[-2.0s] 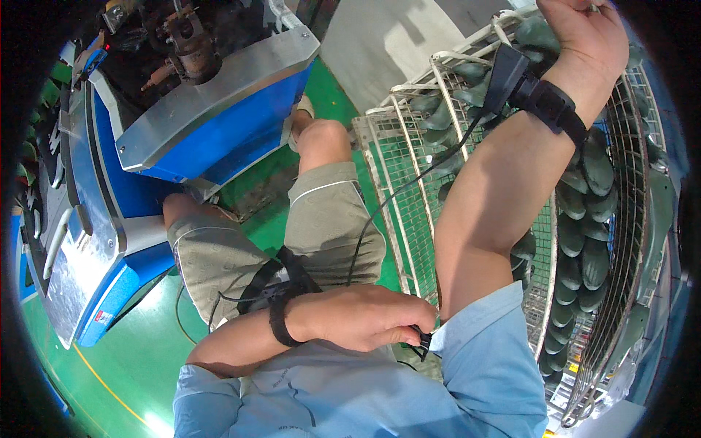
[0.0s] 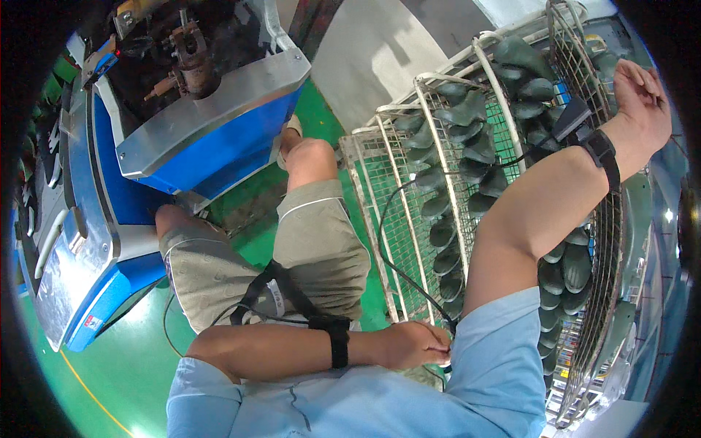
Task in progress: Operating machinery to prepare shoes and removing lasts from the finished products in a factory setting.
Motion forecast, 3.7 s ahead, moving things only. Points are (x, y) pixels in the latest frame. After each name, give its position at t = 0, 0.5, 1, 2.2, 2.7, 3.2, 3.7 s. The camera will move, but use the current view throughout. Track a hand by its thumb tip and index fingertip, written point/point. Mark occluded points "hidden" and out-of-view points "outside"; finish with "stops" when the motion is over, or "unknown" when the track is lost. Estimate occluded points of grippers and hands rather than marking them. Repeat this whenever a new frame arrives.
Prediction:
black sneaker with white logo: hidden hidden (44, 154) hidden (189, 221) (274, 235) (261, 36)
green shoe last: hidden hidden hidden hidden (174, 224) (148, 165) (126, 31)
left hand: (442, 359)/(448, 356) (399, 382)/(391, 375) (351, 349)/(338, 339) (41, 169)/(33, 179) (230, 274)/(210, 234) (236, 260)/(220, 264) (235, 235)/(242, 249)

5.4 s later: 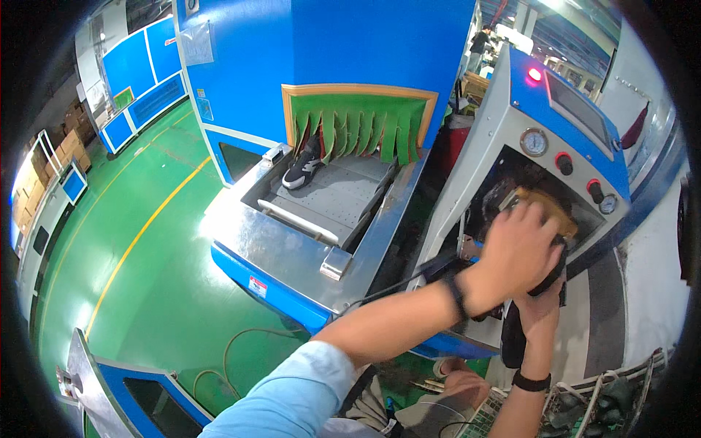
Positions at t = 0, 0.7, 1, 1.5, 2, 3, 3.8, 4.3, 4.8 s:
black sneaker with white logo: (537, 287) (480, 356) (409, 393) (381, 390) (388, 392) (237, 238) (230, 221) stops
black sneaker with white logo: (303, 164) (303, 164) (303, 164) (303, 164) (303, 164) (303, 164) (317, 193) (438, 396) (509, 353)
green shoe last: hidden (530, 292) (530, 292) (556, 334) outside hidden hidden hidden hidden
green shoe last: hidden hidden hidden hidden hidden hidden hidden (422, 370) (489, 322)
left hand: (548, 253)/(539, 232) (453, 349)/(450, 335) (406, 370)/(414, 382) (377, 391)/(375, 373) (388, 399)/(387, 387) (254, 202)/(241, 198) (314, 206)/(296, 195) (412, 420)/(428, 371) (441, 403)/(431, 407)
right hand: (529, 277)/(548, 264) (459, 383)/(503, 363) (451, 400)/(485, 362) (514, 364)/(522, 331) outside (464, 390)/(478, 384) (448, 381)/(462, 369) (438, 406)/(442, 375) (508, 363)/(541, 319)

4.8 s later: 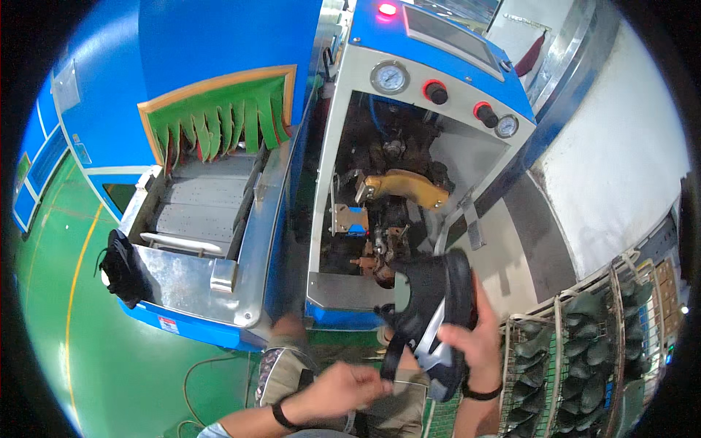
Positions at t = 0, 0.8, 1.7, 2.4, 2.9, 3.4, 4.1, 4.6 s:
black sneaker with white logo: (123, 268) (123, 268) (123, 268) (123, 268) (123, 268) (123, 268) (95, 348) hidden
black sneaker with white logo: (438, 318) (425, 246) (385, 380) (353, 377) (352, 382) (161, 270) (122, 339) hidden
green shoe last: (402, 291) hidden (421, 252) (451, 396) hidden hidden hidden hidden
left hand: (387, 387)/(380, 393) (376, 291)/(381, 300) (378, 354)/(390, 363) (328, 382)/(330, 368) (313, 394)/(312, 373) (133, 333)/(124, 306) (125, 374)/(117, 374) unknown
right hand: (440, 330)/(464, 270) (416, 222)/(435, 175) (411, 388)/(433, 345) (463, 412)/(443, 404) (479, 426)/(483, 422) (463, 399)/(459, 397) (401, 317)/(394, 322) (358, 324)/(357, 320)

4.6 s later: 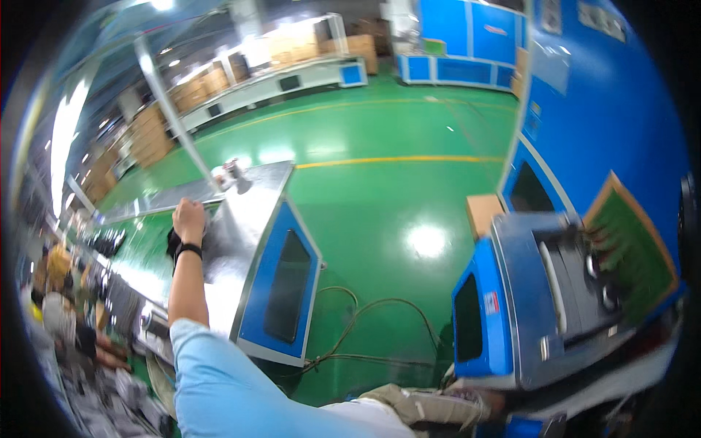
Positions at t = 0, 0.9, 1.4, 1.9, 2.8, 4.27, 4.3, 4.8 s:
black sneaker with white logo: (610, 296) (610, 296) (610, 296) (610, 296) (606, 294) outside outside hidden
left hand: (195, 204)/(191, 208) outside outside outside (598, 294)/(603, 266) outside outside outside

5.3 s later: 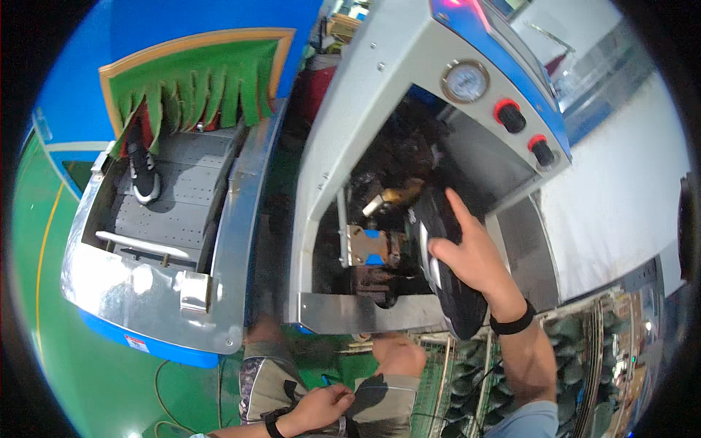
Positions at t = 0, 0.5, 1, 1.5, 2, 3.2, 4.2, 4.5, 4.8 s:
black sneaker with white logo: (447, 263) (456, 256) (396, 411) (329, 403) (316, 394) (95, 289) (78, 270) stops
black sneaker with white logo: (143, 170) (143, 170) (143, 170) (143, 170) (143, 170) (143, 170) (146, 178) (287, 319) (379, 394)
green shoe last: (434, 284) (434, 285) (435, 286) (437, 288) (497, 286) hidden hidden hidden hidden
left hand: (352, 398)/(350, 395) (358, 389)/(353, 383) (377, 378)/(399, 375) (302, 392)/(301, 377) (296, 394)/(296, 375) (77, 337)/(66, 309) (138, 163)/(146, 170) (275, 402)/(244, 351) (360, 423)/(346, 377)
right hand: (436, 245)/(453, 192) (450, 237)/(488, 188) (411, 411)/(427, 393) (442, 313)/(437, 281) (512, 351)/(495, 311) (419, 389)/(413, 390) (375, 377)/(373, 370) (365, 394)/(363, 345) (394, 390)/(399, 361)

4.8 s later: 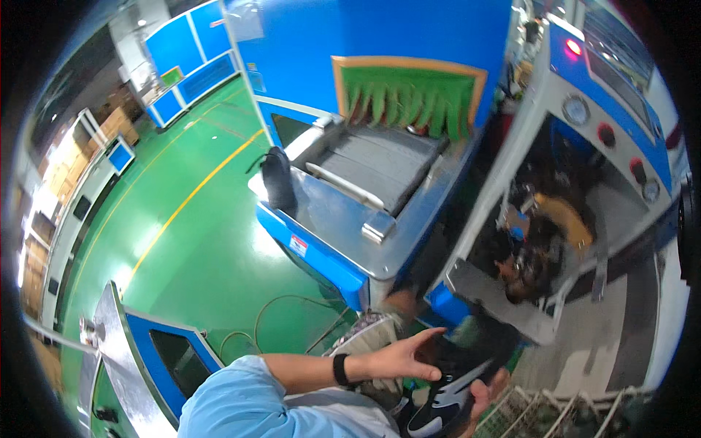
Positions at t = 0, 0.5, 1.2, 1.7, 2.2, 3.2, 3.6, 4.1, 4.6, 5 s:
black sneaker with white logo: (277, 178) (277, 178) (277, 178) (277, 178) (277, 178) (277, 178) (277, 178) (277, 178) (277, 178) (244, 172)
black sneaker with white logo: (466, 372) (476, 393) (573, 282) (570, 266) (528, 369) (408, 349) (432, 382) (319, 241) (298, 178) (298, 169)
green shoe last: (466, 332) (477, 351) hidden hidden (561, 269) outside hidden hidden hidden hidden
blue hand tool: hidden hidden hidden (497, 317) (412, 379) hidden hidden hidden hidden hidden
left hand: (437, 377)/(450, 342) (435, 399)/(425, 400) (501, 314)/(500, 325) (481, 292)/(481, 304) (483, 331)/(494, 334) (408, 324)/(412, 325) (423, 388)/(426, 372) (270, 245)/(271, 231) (287, 193)/(278, 189) (286, 191)/(277, 186)
right hand: (477, 384)/(494, 366) (488, 397)/(493, 370) (567, 257)/(583, 228) (576, 238)/(596, 208) (497, 394)/(542, 382) outside outside (505, 418)/(487, 426) (479, 373)/(470, 386) (472, 380)/(465, 389)

